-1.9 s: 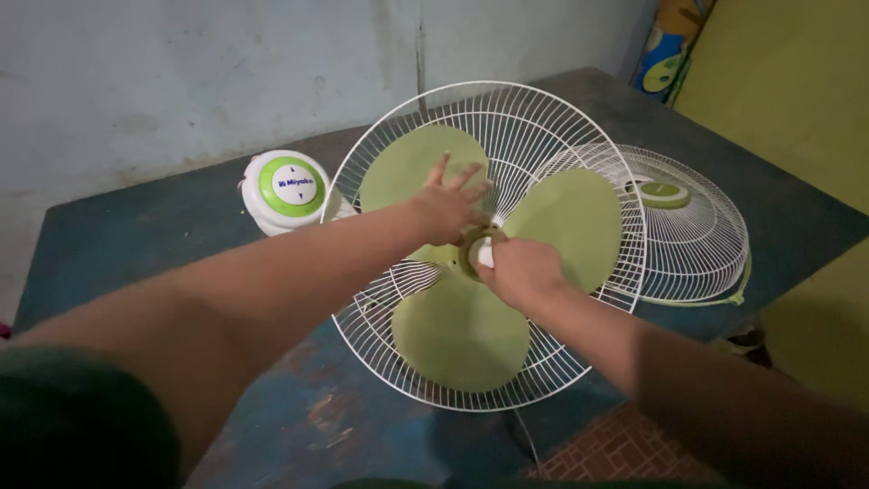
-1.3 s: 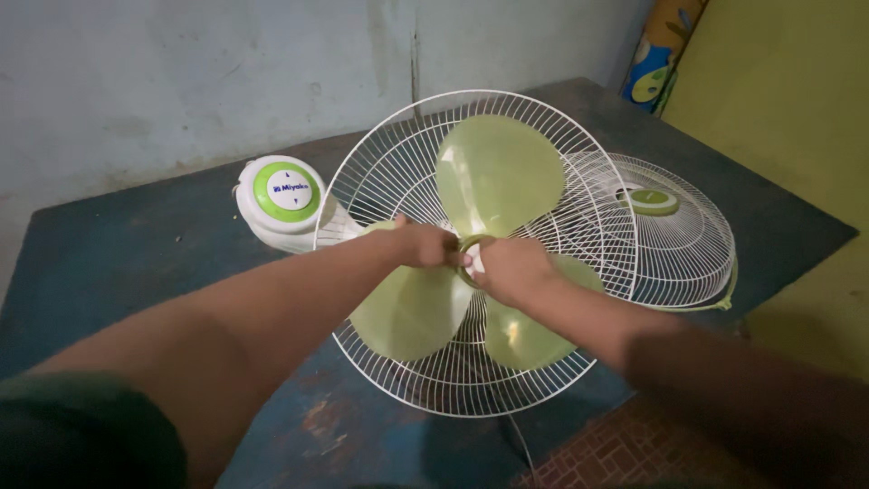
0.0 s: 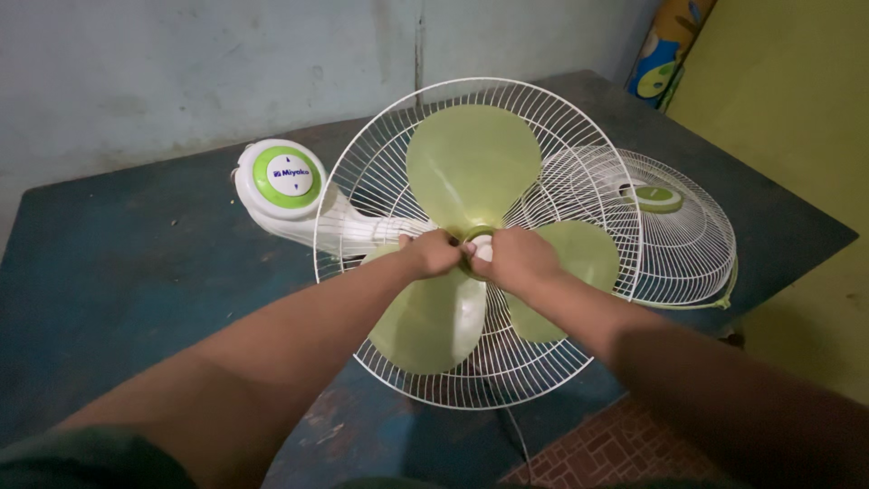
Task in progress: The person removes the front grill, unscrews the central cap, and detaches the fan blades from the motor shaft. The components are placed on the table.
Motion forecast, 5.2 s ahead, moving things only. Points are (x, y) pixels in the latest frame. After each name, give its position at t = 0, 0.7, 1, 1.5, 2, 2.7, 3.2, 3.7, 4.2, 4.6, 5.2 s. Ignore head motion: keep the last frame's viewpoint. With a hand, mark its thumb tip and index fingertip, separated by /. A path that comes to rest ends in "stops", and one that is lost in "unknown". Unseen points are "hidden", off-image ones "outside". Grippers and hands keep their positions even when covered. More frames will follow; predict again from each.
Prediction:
right hand: (469, 253)/(494, 256) (468, 256)/(496, 256) (467, 260)/(496, 259) (466, 259)/(494, 260) (469, 268)/(490, 260) (479, 270)/(503, 269) (472, 270)/(492, 265) (472, 262)/(495, 268) (481, 271)/(483, 245) (475, 274)/(488, 253) (472, 270)/(484, 246)

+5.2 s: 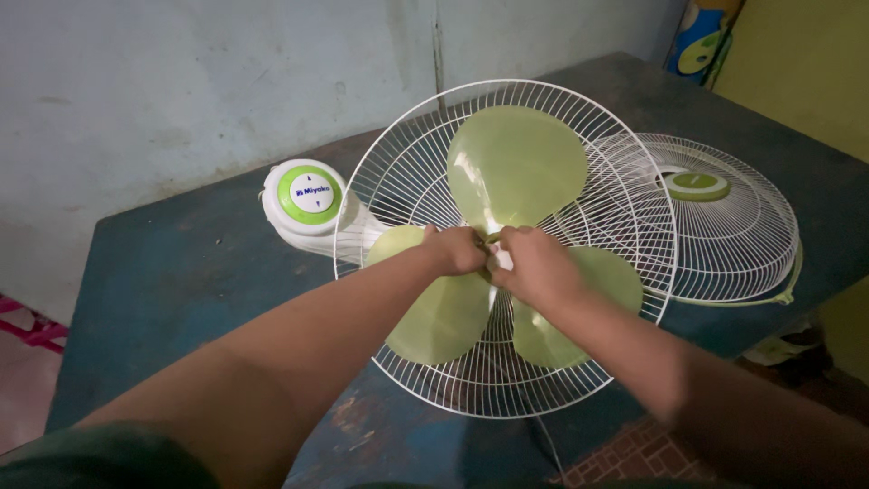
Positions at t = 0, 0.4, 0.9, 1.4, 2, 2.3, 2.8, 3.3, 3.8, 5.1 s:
right hand: (491, 272)/(502, 247) (498, 268)/(517, 249) (490, 269)/(512, 251) (488, 268)/(504, 251) (495, 273)/(498, 243) (490, 272)/(516, 259) (491, 269)/(511, 251) (502, 277)/(495, 244) (498, 276)/(506, 247) (493, 273)/(510, 250)

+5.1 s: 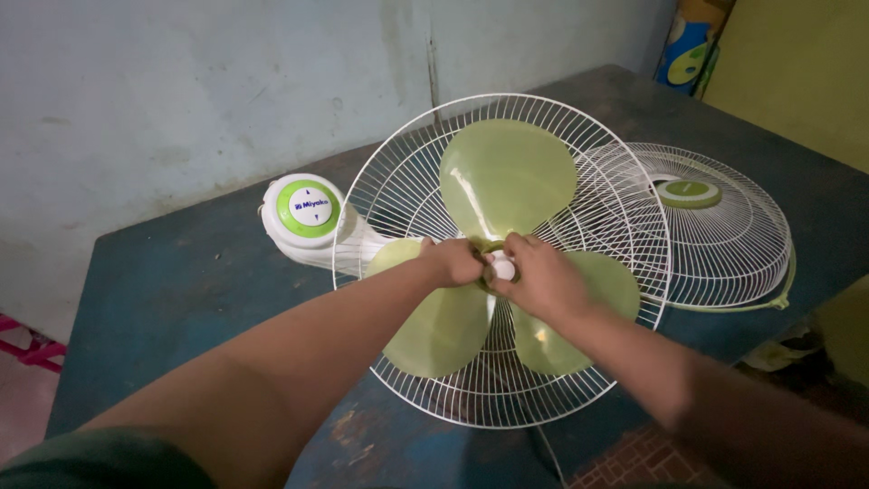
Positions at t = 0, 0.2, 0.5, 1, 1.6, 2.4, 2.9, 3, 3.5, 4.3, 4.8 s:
left hand: (490, 266)/(479, 261) (490, 267)/(480, 258) (482, 268)/(465, 258) (468, 202)/(465, 168) (469, 236)/(470, 193) (478, 267)/(496, 219) (478, 258)/(496, 217) (479, 257)/(496, 218) (480, 255)/(497, 220) (483, 260)/(497, 221) (490, 267)/(499, 220)
right hand: (492, 283)/(509, 259) (493, 281)/(505, 262) (496, 278)/(508, 255) (541, 205)/(551, 179) (528, 229)/(534, 208) (496, 282)/(506, 249) (504, 280)/(506, 256) (498, 276)/(512, 255) (504, 283)/(514, 257) (506, 287)/(492, 265) (495, 285)/(490, 236)

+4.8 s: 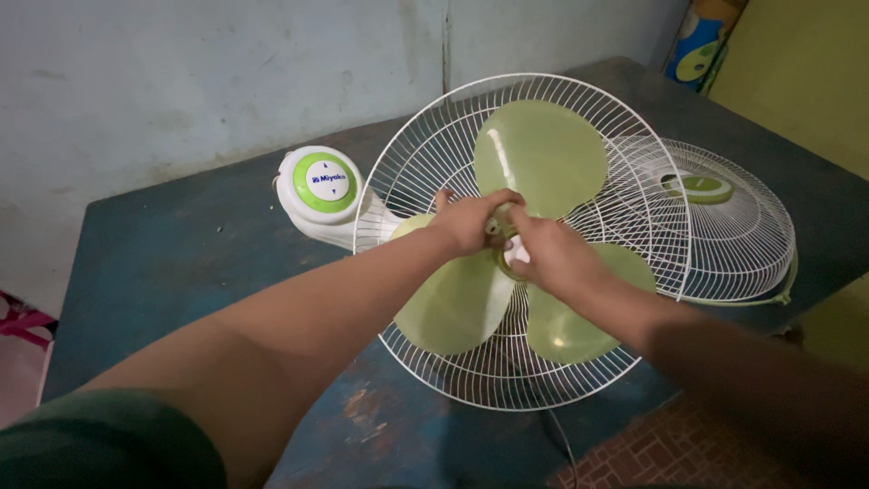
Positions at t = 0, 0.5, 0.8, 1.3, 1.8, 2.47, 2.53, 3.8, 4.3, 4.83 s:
right hand: (514, 266)/(512, 217) (515, 266)/(514, 242) (527, 270)/(525, 244) (513, 262)/(529, 233) (524, 264)/(533, 241) (518, 256)/(544, 256) (517, 260)/(538, 246) (525, 264)/(538, 236) (518, 276)/(523, 241) (520, 260)/(530, 249)

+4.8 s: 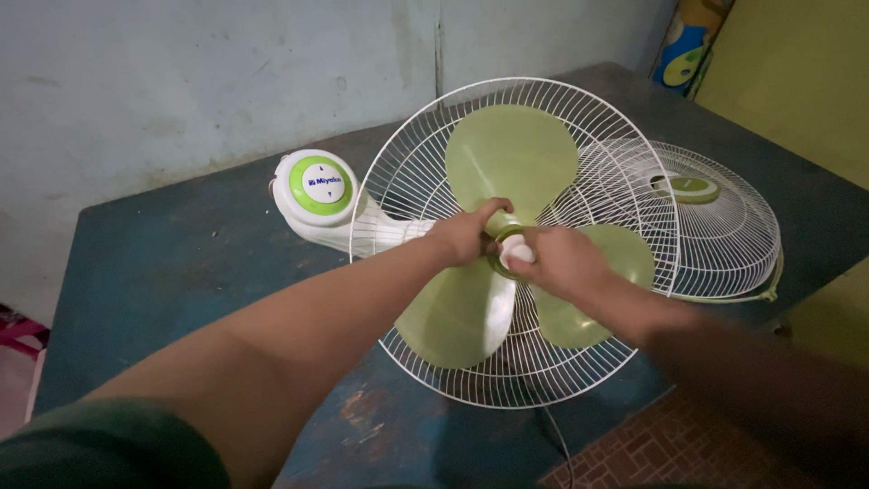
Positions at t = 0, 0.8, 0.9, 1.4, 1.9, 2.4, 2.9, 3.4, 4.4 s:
right hand: (516, 261)/(526, 250) (529, 280)/(549, 273) (525, 282)/(518, 241) (527, 274)/(522, 231) (517, 250)/(536, 273) (523, 266)/(545, 270) (536, 288)/(542, 252) (517, 260)/(541, 259) (519, 275)/(532, 252)

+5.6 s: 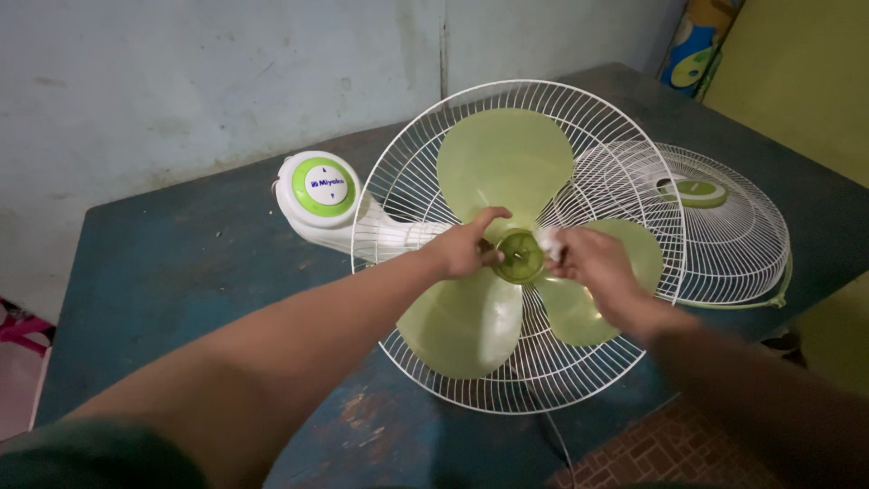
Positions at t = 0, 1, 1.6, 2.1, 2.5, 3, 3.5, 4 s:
white fan blade cap: (549, 243) (628, 160) (620, 160) (493, 172) (411, 176) (321, 199) (303, 223) (303, 292)
left hand: (501, 259)/(505, 217) (545, 183)/(546, 182) (531, 180)/(532, 180) (415, 195)/(425, 189) (324, 207)/(341, 200) (214, 249)/(236, 236) (221, 252)/(240, 243) (247, 296)/(259, 288)
right hand: (561, 231)/(548, 242) (658, 155)/(612, 160) (654, 156)/(607, 164) (526, 163)/(487, 181) (441, 161)/(407, 186) (348, 183)/(320, 204) (326, 207)/(305, 225) (310, 283)/(305, 285)

